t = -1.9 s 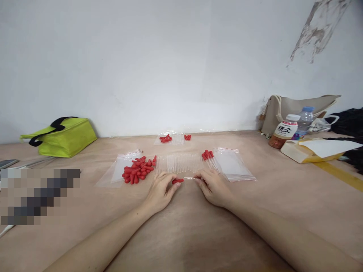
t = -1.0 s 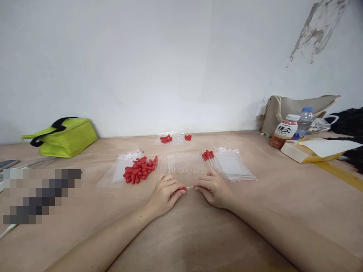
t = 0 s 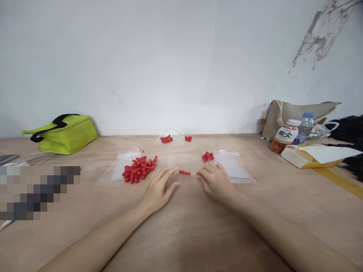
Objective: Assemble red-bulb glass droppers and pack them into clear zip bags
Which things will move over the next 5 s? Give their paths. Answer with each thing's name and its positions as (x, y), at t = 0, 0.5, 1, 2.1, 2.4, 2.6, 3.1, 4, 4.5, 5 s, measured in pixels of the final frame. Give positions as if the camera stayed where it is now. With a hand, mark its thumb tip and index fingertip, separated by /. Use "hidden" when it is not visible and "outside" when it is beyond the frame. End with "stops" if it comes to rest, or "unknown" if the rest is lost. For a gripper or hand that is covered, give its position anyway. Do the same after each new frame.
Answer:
red rubber bulb: (184, 172) (211, 156) hidden hidden hidden hidden hidden hidden hidden hidden
clear glass dropper tube: (195, 175) (216, 161) hidden hidden hidden hidden hidden hidden hidden hidden
red rubber bulb: (155, 161) (155, 161) (154, 159) (180, 179) (181, 181) (181, 181) (183, 186) (182, 189) (182, 185) (204, 153)
clear glass dropper tube: hidden hidden (202, 166) (194, 173) (193, 179) (191, 181) (191, 185) (190, 189) (187, 186) (209, 159)
left hand: (177, 182)/(179, 172) (178, 185)/(179, 187) (157, 159)/(152, 161) (182, 182)/(184, 181) (183, 183)/(183, 183) (182, 183)/(183, 183) (184, 189)/(186, 189) (184, 191)/(185, 191) (182, 187)/(185, 186) (178, 181)/(181, 171)
right hand: (200, 174)/(199, 176) (213, 160)/(216, 160) (204, 164)/(205, 167) (201, 177)/(197, 177) (199, 182)/(196, 182) (198, 183)/(196, 184) (198, 186)/(194, 187) (195, 187)/(193, 192) (190, 188)/(191, 191) (207, 157)/(208, 157)

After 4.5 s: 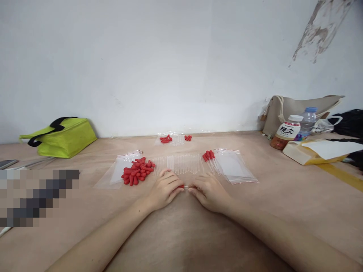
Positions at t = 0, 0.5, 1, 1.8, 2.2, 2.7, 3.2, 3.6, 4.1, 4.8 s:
red rubber bulb: (181, 187) (204, 152) (206, 153) hidden hidden hidden hidden hidden hidden hidden
clear glass dropper tube: (188, 187) (209, 159) hidden hidden hidden hidden hidden hidden hidden hidden
red rubber bulb: hidden hidden hidden hidden (152, 165) (166, 164) (178, 186) (178, 180) (182, 184) (181, 189)
clear glass dropper tube: hidden hidden hidden (200, 164) (199, 163) (199, 170) (193, 179) (191, 179) (191, 183) (191, 188)
left hand: (183, 189)/(185, 187) (178, 183)/(181, 172) (178, 184)/(181, 179) (169, 174)/(168, 174) (155, 165)/(153, 165) (163, 168)/(166, 166) (182, 188)/(182, 181) (181, 181)/(182, 181) (183, 185)/(187, 186) (186, 192)/(186, 193)
right hand: (191, 189)/(192, 192) (207, 157)/(208, 156) (208, 157)/(210, 157) (204, 163)/(204, 162) (203, 165)/(204, 167) (205, 173)/(200, 170) (200, 181)/(197, 182) (199, 183)/(193, 182) (197, 185)/(194, 186) (195, 188)/(195, 193)

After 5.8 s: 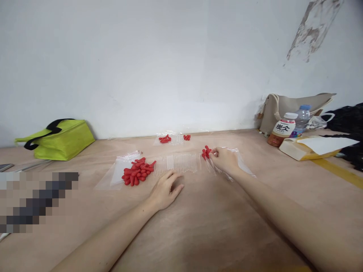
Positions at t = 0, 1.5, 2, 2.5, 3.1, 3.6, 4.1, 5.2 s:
red rubber bulb: hidden (151, 164) (177, 174) (179, 176) (181, 184) (180, 185) (181, 182) (200, 154)
clear glass dropper tube: hidden (194, 169) (192, 171) (190, 175) (190, 182) (190, 184) (188, 182) hidden
left hand: (182, 185)/(185, 176) (153, 164)/(151, 166) (175, 176)/(177, 171) (181, 180)/(184, 177) (183, 184)/(187, 186) (184, 187)/(186, 189) (182, 186)/(185, 185) (177, 181)/(178, 181)
right hand: (211, 154)/(211, 156) (199, 171)/(202, 174) (201, 175)/(194, 172) (197, 178)/(194, 180) (197, 181)/(192, 182) (195, 183)/(193, 186) (192, 184)/(191, 185) (199, 158)/(201, 161)

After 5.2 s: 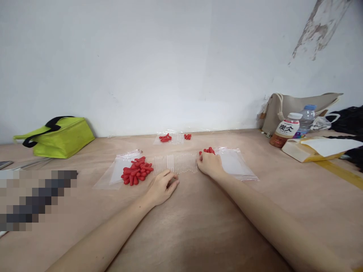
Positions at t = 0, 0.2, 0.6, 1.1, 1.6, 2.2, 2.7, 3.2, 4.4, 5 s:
red rubber bulb: hidden hidden (146, 165) (149, 165) (173, 173) (179, 182) (179, 180) (181, 187) (200, 149) (200, 153)
clear glass dropper tube: hidden hidden (196, 161) (202, 165) (196, 172) (192, 178) (190, 180) (192, 186) (204, 156) hidden
left hand: (177, 181)/(178, 181) (176, 178)/(174, 179) (153, 165)/(148, 167) (153, 164)/(150, 166) (173, 173)/(179, 171) (183, 184)/(175, 183) (184, 182)/(184, 182) (186, 190)/(187, 191) (182, 185)/(183, 180) (183, 185)/(184, 182)
right hand: (200, 158)/(201, 160) (199, 161)/(199, 160) (200, 158)/(200, 160) (208, 169)/(206, 168) (205, 175)/(199, 174) (200, 181)/(197, 182) (198, 183)/(194, 184) (197, 186)/(194, 188) (205, 157)/(205, 163) (199, 158)/(200, 159)

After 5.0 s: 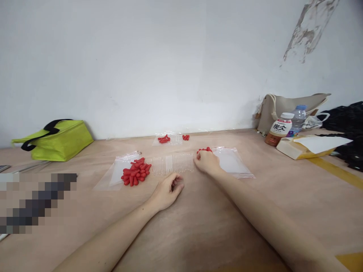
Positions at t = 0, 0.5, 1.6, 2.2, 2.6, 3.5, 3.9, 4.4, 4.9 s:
red rubber bulb: hidden hidden (180, 181) (180, 179) (181, 181) (182, 187) (183, 189) (193, 155) (196, 153)
clear glass dropper tube: hidden (190, 163) (200, 169) (192, 179) (191, 181) (191, 185) (190, 187) (197, 164) hidden
left hand: (182, 184)/(183, 181) (174, 175)/(171, 175) (176, 180)/(175, 181) (181, 181)/(182, 180) (183, 183)/(186, 182) (186, 188)/(187, 190) (186, 189)/(188, 191) (177, 180)/(177, 170) (178, 181)/(179, 182)
right hand: (197, 158)/(199, 159) (193, 160)/(194, 160) (205, 173)/(202, 173) (199, 182)/(196, 183) (198, 183)/(195, 185) (197, 185)/(194, 188) (193, 186)/(190, 190) (199, 166)/(198, 169) (197, 155)/(198, 154)

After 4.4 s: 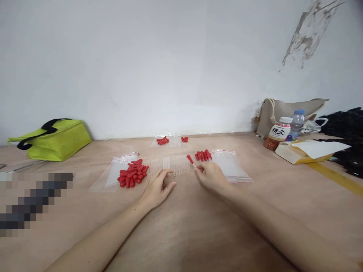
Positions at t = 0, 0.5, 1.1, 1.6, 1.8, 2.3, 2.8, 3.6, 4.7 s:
red rubber bulb: hidden hidden hidden hidden (139, 163) (179, 188) (179, 182) (182, 189) (179, 182)
clear glass dropper tube: hidden hidden (188, 165) (194, 159) (201, 163) (198, 173) (190, 179) (189, 187) (189, 184)
left hand: (174, 183)/(175, 173) (175, 184)/(176, 185) (168, 178)/(168, 177) unknown
right hand: (197, 169)/(196, 172) (195, 158)/(197, 157) (190, 163)/(192, 164) (194, 159)/(197, 166) (203, 166)/(205, 171) (200, 174)/(199, 176) (196, 182)/(191, 181) (195, 187)/(189, 187) (195, 183)/(196, 186)

